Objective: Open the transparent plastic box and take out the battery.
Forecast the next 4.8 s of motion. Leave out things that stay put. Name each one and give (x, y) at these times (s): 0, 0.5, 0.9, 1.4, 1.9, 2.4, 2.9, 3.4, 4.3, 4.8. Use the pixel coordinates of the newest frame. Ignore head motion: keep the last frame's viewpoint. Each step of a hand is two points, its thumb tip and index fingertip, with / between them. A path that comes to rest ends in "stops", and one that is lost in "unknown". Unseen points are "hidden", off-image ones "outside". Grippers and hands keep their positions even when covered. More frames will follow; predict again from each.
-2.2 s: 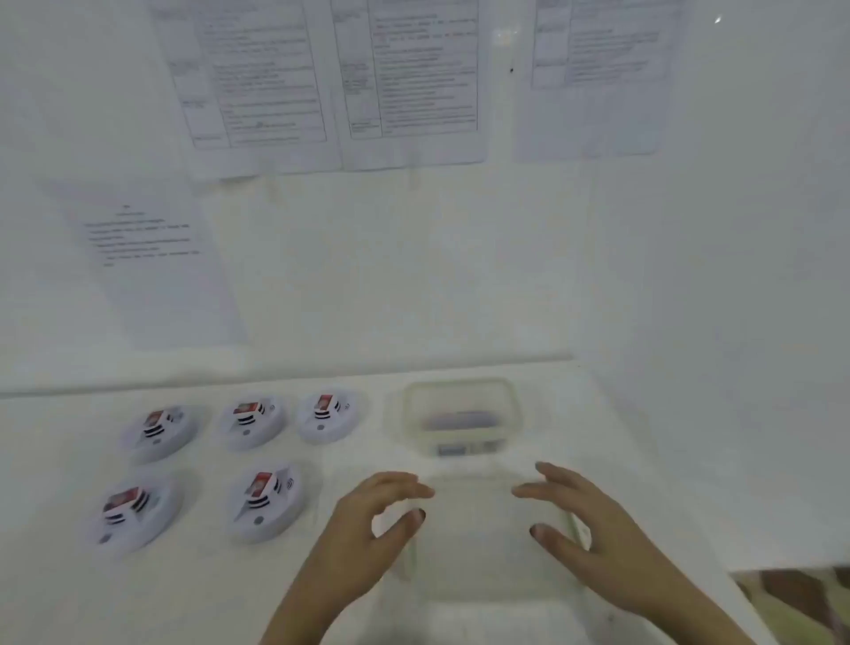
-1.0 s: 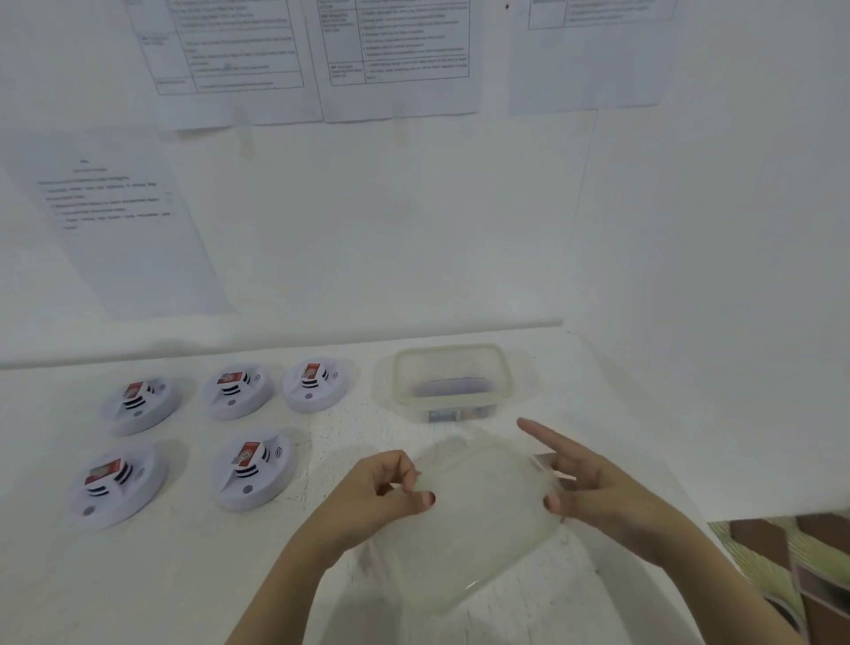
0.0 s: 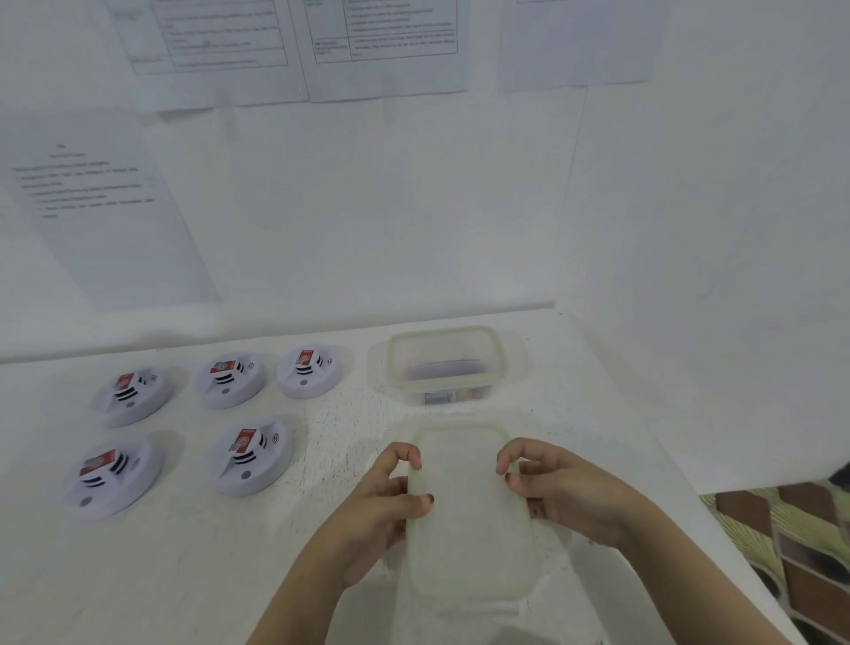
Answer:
large clear lid with green rim: (470, 511) (467, 511) (489, 514) (496, 477) (444, 294) (438, 331) stops
large clear plastic box: (470, 529) (466, 529) (488, 530) (471, 488) stops
small clear lid with green rim: (448, 356) (448, 356) (448, 356) (448, 356) (448, 356) (448, 356) (452, 372) (456, 383) (455, 393) (447, 386)
small clear box of batteries: (448, 378) (448, 378) (448, 378) (448, 378) (448, 378) (448, 378) (453, 389) (457, 399) (455, 405) (447, 401)
left hand: (432, 513)/(421, 475) (422, 489)/(421, 433) (415, 513)/(421, 481) (399, 531)/(394, 487) (366, 289)/(372, 303) (396, 321)/(385, 330) (404, 381)/(403, 349) (407, 397)/(407, 349) (431, 400)/(428, 362) (422, 387)/(415, 335)
right hand: (503, 482)/(500, 477) (508, 500)/(490, 430) (489, 454)/(477, 419) (607, 523)/(555, 439) (515, 279)/(518, 304) (479, 310)/(489, 323) (502, 372)/(488, 354) (498, 397)/(489, 355) (481, 377)/(466, 348) (477, 392)/(480, 317)

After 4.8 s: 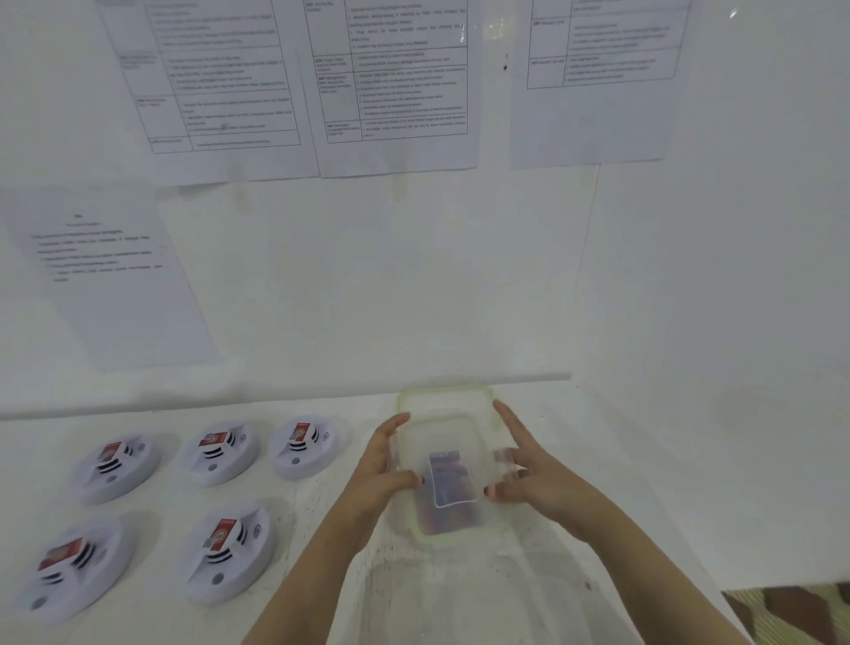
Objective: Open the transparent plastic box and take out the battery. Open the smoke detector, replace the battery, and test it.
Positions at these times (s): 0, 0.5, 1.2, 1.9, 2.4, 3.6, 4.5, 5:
small clear lid with green rim: (450, 477) (470, 473) (471, 442) (452, 402) (443, 411) stops
white round smoke detector: (74, 565) (74, 565) (74, 565) (74, 565) (74, 565) (136, 539) (176, 599) (164, 609)
white detector mounting plate: hidden hidden hidden hidden hidden (94, 541) (137, 609) (120, 620)
left hand: (421, 482)/(417, 418) (404, 496)/(412, 494) (402, 468)/(392, 441) (404, 408)/(390, 394) (283, 484)/(294, 455) (33, 618)/(99, 530) outside/(161, 537) outside/(150, 548)
right hand: (484, 491)/(488, 401) (492, 429)/(495, 402) (546, 466)/(535, 427) (506, 384)/(504, 384) (417, 433)/(417, 414) (243, 582)/(251, 564) outside/(128, 562) outside/(100, 576)

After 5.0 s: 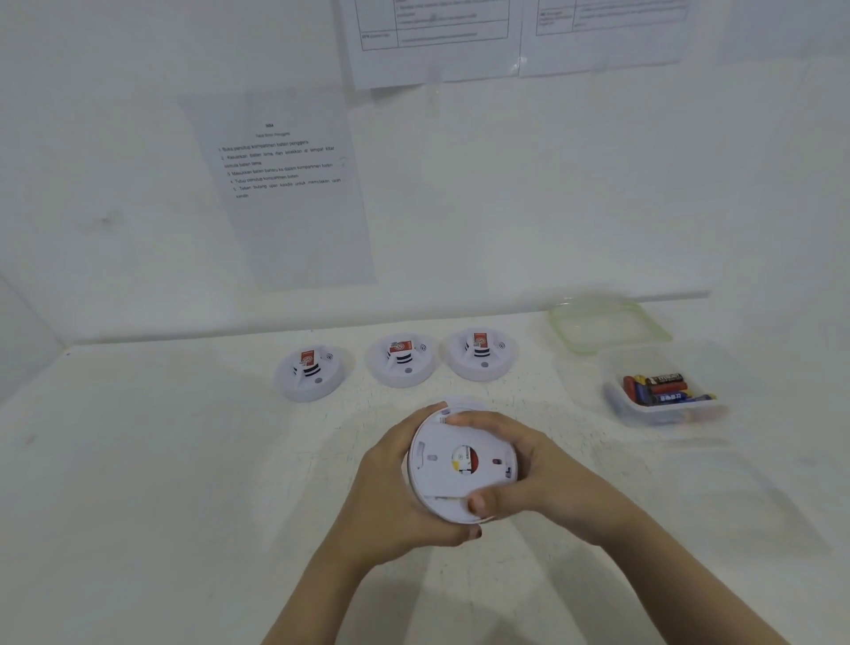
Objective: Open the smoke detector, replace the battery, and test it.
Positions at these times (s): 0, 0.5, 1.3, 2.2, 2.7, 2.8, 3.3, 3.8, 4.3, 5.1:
white round smoke detector: (462, 464) (458, 477) (440, 449) (553, 473) (629, 448) (638, 438) (695, 428) (730, 434) (731, 435) (722, 426)
white detector mounting plate: (464, 461) (462, 475) (540, 483) (579, 507) stops
red AA battery with white lettering: hidden hidden (464, 447) (561, 472) (627, 449) (646, 458) (709, 508) stops
red AA battery: hidden hidden (454, 447) (563, 470) (637, 447) (644, 438) (695, 429) (731, 439) (737, 443) (740, 429)
left hand: (472, 533)/(455, 412) (467, 544)/(464, 422) (461, 517)/(433, 405) (581, 539)/(546, 416) (658, 514)/(618, 389) (670, 505)/(620, 383) (735, 491)/(677, 368) (773, 495)/(721, 376) (775, 495)/(723, 378) (757, 485)/(703, 371)
right hand: (463, 503)/(442, 426) (478, 514)/(449, 430) (545, 514)/(536, 448) (575, 462)/(577, 450) (680, 437)/(696, 441) (716, 436)/(724, 421) (755, 451)/(725, 421) (762, 461)/(717, 419) (766, 464)/(720, 433) (783, 447)/(735, 419)

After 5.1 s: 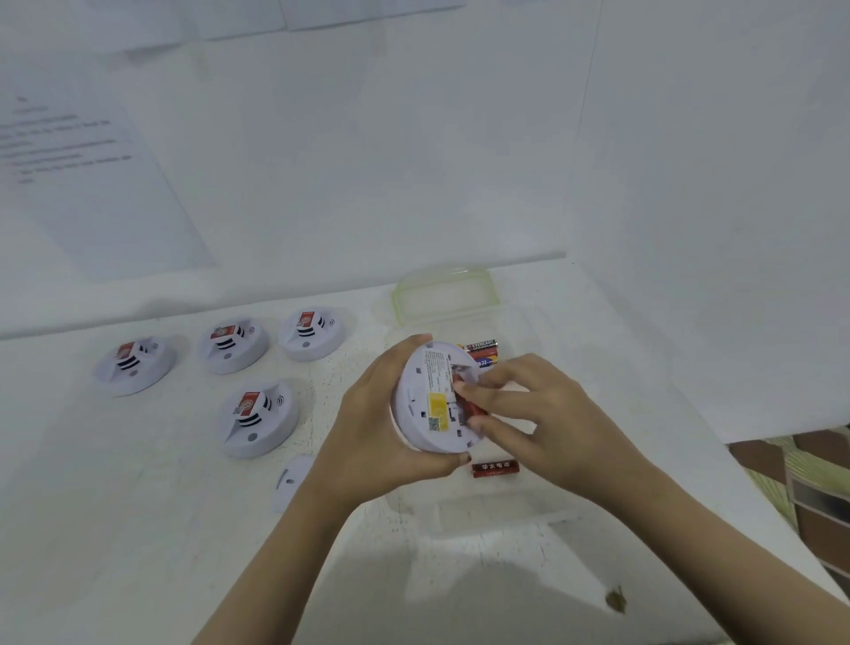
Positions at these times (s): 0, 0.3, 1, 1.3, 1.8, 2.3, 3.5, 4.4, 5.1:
white round smoke detector: (438, 398) (415, 381) (390, 330) (385, 328) (385, 326) (402, 312) (386, 322) (380, 324) (361, 351)
red AA battery: (466, 398) (503, 432) (530, 509) stops
blue and yellow AA battery: hidden hidden hidden hidden (456, 293) (431, 305) (408, 313) (403, 304) (387, 336)
blue and yellow AA battery: hidden hidden (450, 356) (450, 356) (450, 356) (450, 356) hidden (411, 312) (373, 342)
left hand: (463, 452)/(431, 343) (440, 434)/(404, 336) (422, 368)/(369, 295) (415, 367)/(362, 289) (414, 372)/(363, 283) (433, 354)/(392, 265) (413, 364)/(356, 277) (414, 362)/(357, 288) (392, 396)/(331, 309)
right hand: (475, 415)/(455, 389) (510, 435)/(479, 420) (479, 344)/(483, 335) (500, 339)/(491, 335) (456, 287)/(461, 268) (431, 293)/(423, 276) (444, 349)/(465, 344) (420, 316)/(414, 298) (381, 364)/(380, 277)

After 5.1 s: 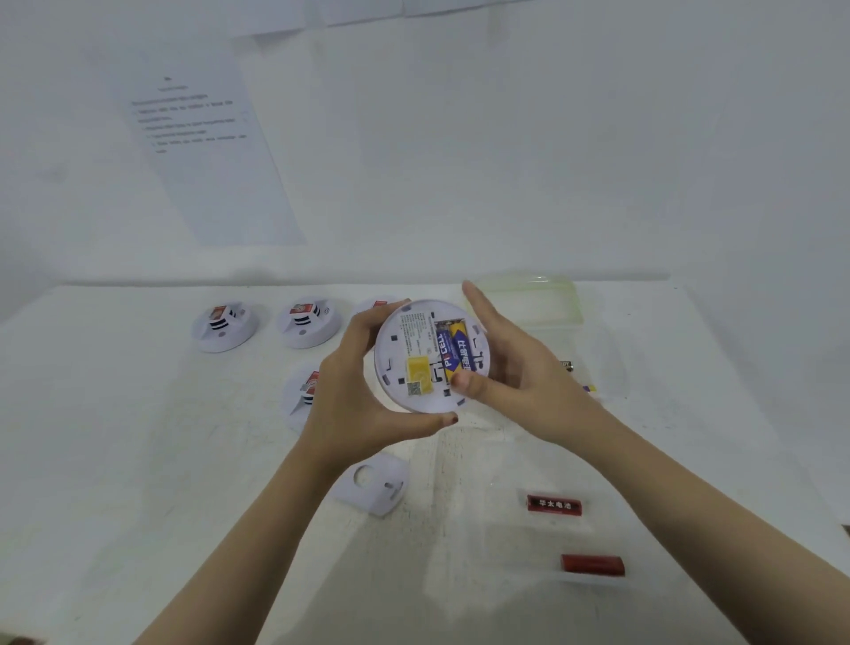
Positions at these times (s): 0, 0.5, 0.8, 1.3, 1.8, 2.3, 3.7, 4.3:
white round smoke detector: (432, 356) (335, 366) (266, 400) (197, 473) (198, 494) (183, 499) (190, 498) (177, 493)
white detector mounting plate: (368, 480) (368, 480) (368, 480) (366, 472) (231, 497) (199, 497) (224, 491) (222, 487)
blue and yellow AA battery: (461, 346) (365, 355) (296, 390) (222, 474) hidden hidden hidden hidden
blue and yellow AA battery: (446, 351) (355, 360) (291, 393) (229, 471) hidden hidden hidden hidden
left hand: (456, 410)/(407, 308) (353, 422)/(312, 306) (273, 462)/(251, 348) (186, 545)/(212, 426) (185, 567)/(203, 442) (166, 568)/(185, 451) (184, 555)/(190, 458) (168, 552)/(184, 436)
right hand: (451, 374)/(463, 282) (353, 385)/(356, 303) (292, 413)/(299, 337) (326, 495)/(353, 426) (176, 539)/(214, 456) (158, 533)/(174, 456) (170, 524)/(210, 463) (140, 497)/(210, 434)

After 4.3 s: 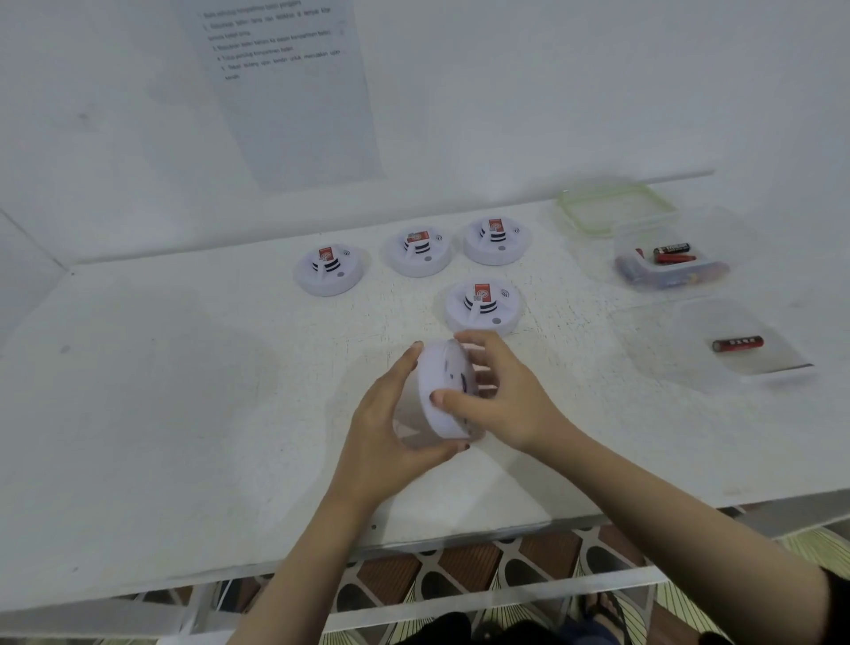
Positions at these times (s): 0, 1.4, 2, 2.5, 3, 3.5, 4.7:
right hand: (427, 394)/(449, 336) (471, 428)/(463, 346) (469, 429)/(461, 348) (477, 425)/(461, 345) (484, 418)/(463, 345) stops

